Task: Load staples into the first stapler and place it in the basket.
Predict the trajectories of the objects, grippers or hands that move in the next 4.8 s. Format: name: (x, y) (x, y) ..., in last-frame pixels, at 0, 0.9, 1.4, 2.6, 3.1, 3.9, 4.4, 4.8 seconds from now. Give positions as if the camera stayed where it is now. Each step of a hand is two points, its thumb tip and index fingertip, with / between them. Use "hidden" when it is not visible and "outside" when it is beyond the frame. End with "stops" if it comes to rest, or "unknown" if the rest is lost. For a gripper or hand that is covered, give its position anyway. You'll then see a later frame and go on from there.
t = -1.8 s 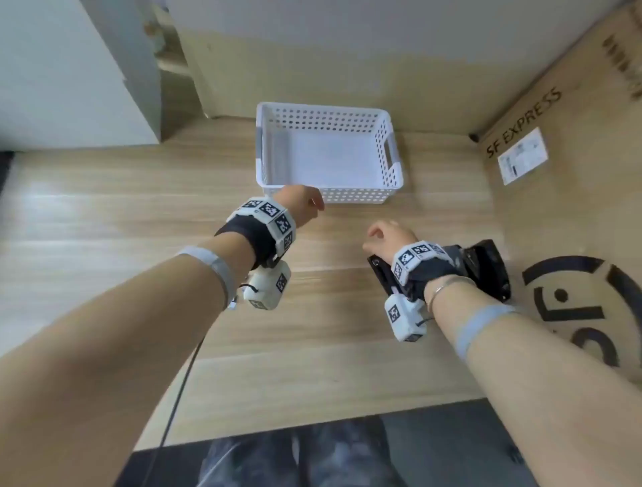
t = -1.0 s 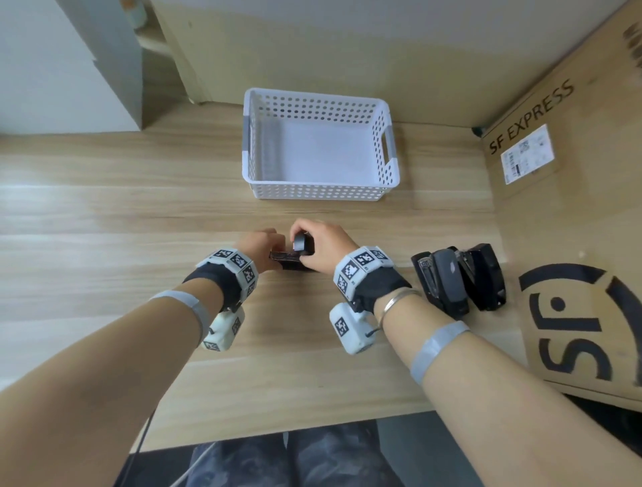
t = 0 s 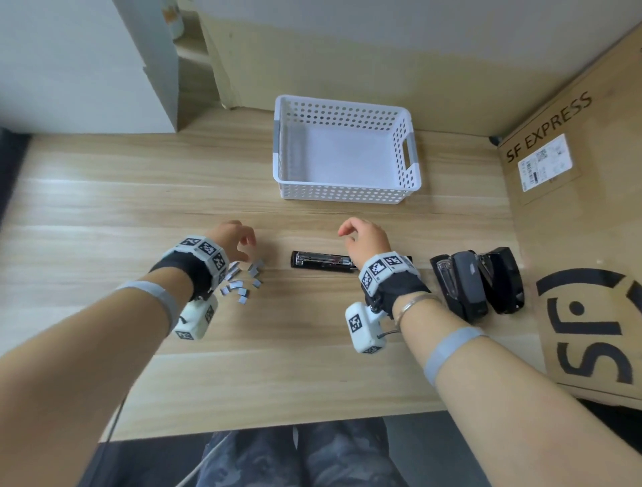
small silver staple strip: hidden (298, 238) (315, 255) hidden hidden hidden hidden hidden
left hand: (248, 257)/(252, 243) (295, 235)/(294, 234) (308, 259)/(303, 250) (254, 250)/(273, 248) (248, 261)/(259, 264) (297, 245)/(303, 238) (302, 260)/(305, 253) (303, 261)/(305, 253)
right hand: (356, 236)/(340, 235) (294, 244)/(298, 235) (323, 256)/(317, 255) (327, 242)/(319, 245) (328, 245)/(315, 249) (311, 251)/(310, 246) (314, 259)/(315, 256) (313, 253)/(315, 258)

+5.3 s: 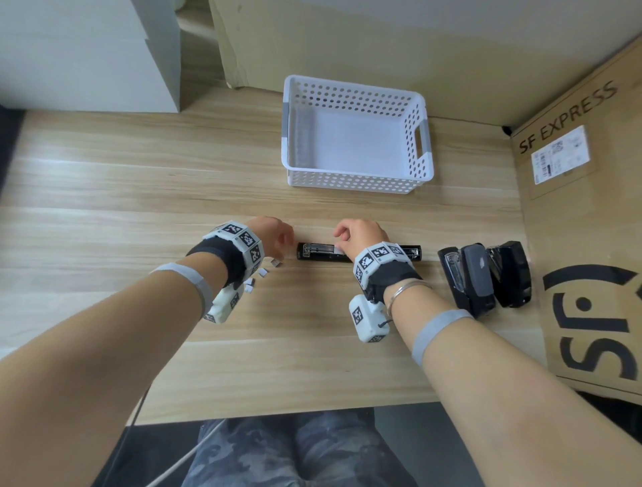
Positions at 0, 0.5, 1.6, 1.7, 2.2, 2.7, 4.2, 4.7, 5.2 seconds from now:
left hand: (283, 258)/(289, 244) (282, 247)/(290, 243) (307, 250)/(314, 243) (308, 248)/(315, 241) (310, 249)/(312, 241) (311, 250)/(312, 242) (310, 244)/(307, 239) (315, 245)/(312, 233) (307, 252)/(307, 242)
right hand: (339, 244)/(335, 239) (327, 236)/(321, 238) (324, 251)/(325, 248) (323, 251)/(326, 248) (322, 251)/(324, 248) (323, 242)/(324, 245) (310, 240)/(311, 240) (319, 250)/(316, 242) (323, 249)/(321, 249)

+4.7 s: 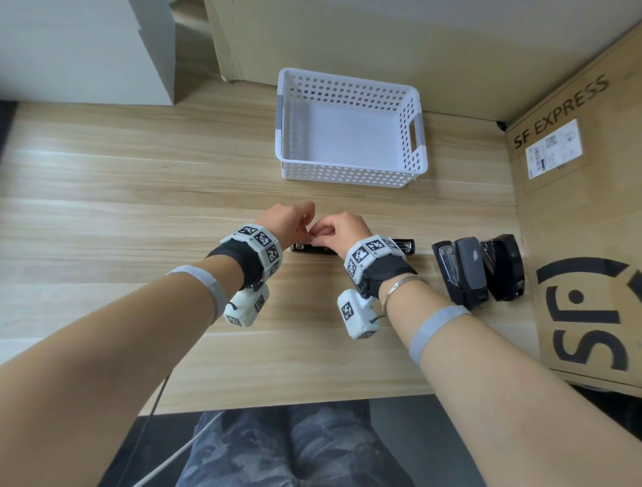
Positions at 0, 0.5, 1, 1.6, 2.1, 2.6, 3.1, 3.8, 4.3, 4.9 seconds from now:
small silver staple strip: hidden hidden hidden hidden hidden hidden (305, 222) (308, 225) (311, 240) hidden
left hand: (309, 237)/(306, 224) (301, 244)/(302, 234) (301, 245)/(301, 237) (250, 237)/(268, 237) (234, 256)/(240, 258) (272, 225)/(276, 226) (304, 225)/(303, 216) (301, 228)/(307, 215) (289, 240)/(300, 236) (273, 243)/(298, 241)
right hand: (313, 242)/(310, 234) (317, 241)/(315, 242) (308, 236)/(312, 242) (323, 231)/(309, 232) (310, 234)/(297, 238) (302, 229)/(299, 232) (304, 225)/(306, 228) (308, 238)/(308, 230) (306, 239)/(305, 240) (303, 242)/(305, 244)

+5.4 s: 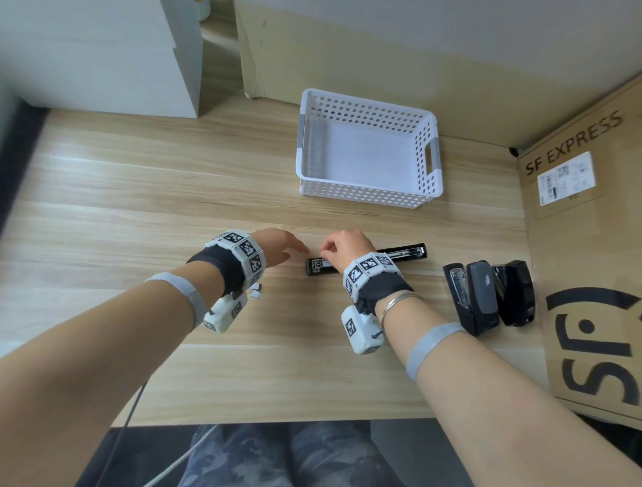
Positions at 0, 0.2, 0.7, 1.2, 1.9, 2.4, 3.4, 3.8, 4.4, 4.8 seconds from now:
slim black stapler: (367, 259) (367, 259) (367, 259) (367, 259) (362, 261) (366, 261) (326, 258) (325, 259) (334, 260) (351, 162)
left hand: (287, 250)/(308, 247) (262, 236)/(281, 238) (233, 267)/(261, 260) (253, 256)/(269, 241) (277, 269)/(291, 257) (304, 271)/(314, 250) (304, 257)/(310, 252) (307, 259)/(314, 248) (302, 209)/(312, 200) (309, 139)/(306, 126)
right hand: (324, 251)/(321, 254) (320, 245)/(316, 250) (318, 249)/(314, 255) (322, 248)/(319, 254) (375, 262)/(360, 250) (394, 261)/(378, 254) (327, 265)/(330, 251) (324, 264)/(328, 252) (356, 269)/(351, 261) (360, 187)/(367, 176)

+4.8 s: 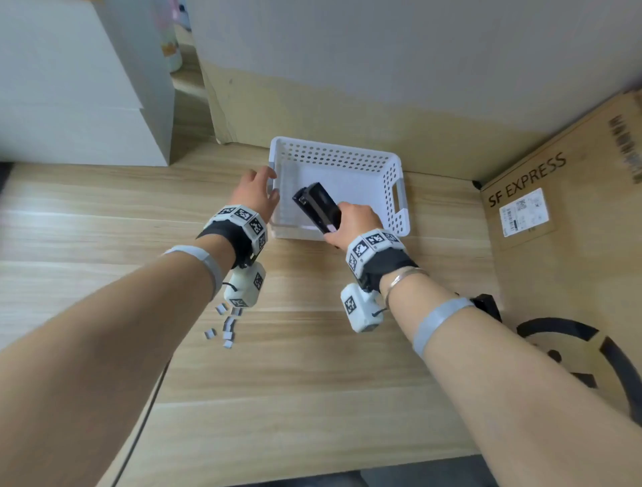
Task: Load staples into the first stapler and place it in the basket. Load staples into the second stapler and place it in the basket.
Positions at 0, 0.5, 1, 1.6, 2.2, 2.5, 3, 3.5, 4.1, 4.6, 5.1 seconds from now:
slim black stapler: (319, 208) (297, 178) (290, 191) stops
grey and black stapler: hidden hidden hidden hidden (392, 306) (314, 306) (347, 309) (358, 307) stops
small silver staple strip: hidden hidden hidden hidden hidden hidden hidden hidden hidden (285, 273) (298, 290)
left hand: (277, 187)/(274, 174) (275, 180)/(276, 172) (271, 183)/(276, 176) (330, 269)/(344, 265) (327, 303)/(335, 282) (305, 318)/(307, 291) (293, 319)/(300, 294) (286, 300)/(291, 283) (236, 294)/(238, 289) (282, 277)/(283, 276) (285, 286)/(286, 283)
right hand: (329, 231)/(336, 220) (293, 196)/(298, 202) (298, 190)/(303, 201) (428, 283)/(427, 282) (399, 310)/(386, 289) (323, 314)/(304, 296) (384, 309)/(367, 289) (382, 298)/(361, 267) (317, 279)/(295, 276) (285, 274)/(287, 266) (302, 292)/(304, 286)

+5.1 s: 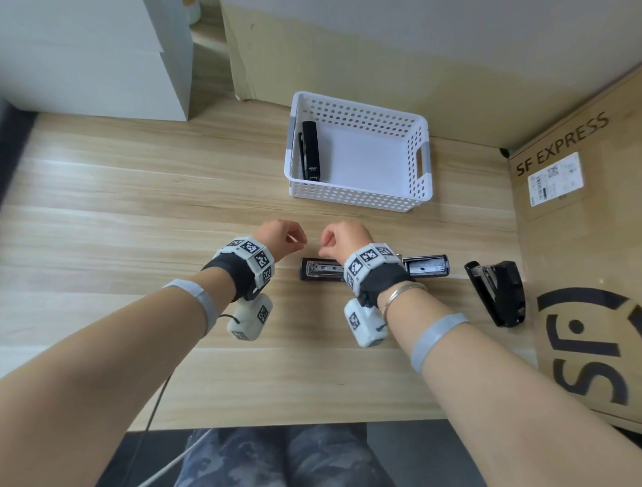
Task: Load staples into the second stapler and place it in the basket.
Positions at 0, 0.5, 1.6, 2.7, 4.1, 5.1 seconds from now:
small silver staple strip: (315, 248) (327, 266) hidden hidden hidden hidden
left hand: (302, 244)/(303, 242) (297, 261)/(306, 255) (252, 258)/(261, 262) (300, 259)/(304, 258) (243, 263)/(256, 269) (254, 253)/(259, 254)
right hand: (319, 251)/(321, 245) (326, 268)/(326, 259) (339, 256)/(322, 254) (330, 263)/(324, 261) (343, 264)/(325, 260) (342, 263)/(326, 259)

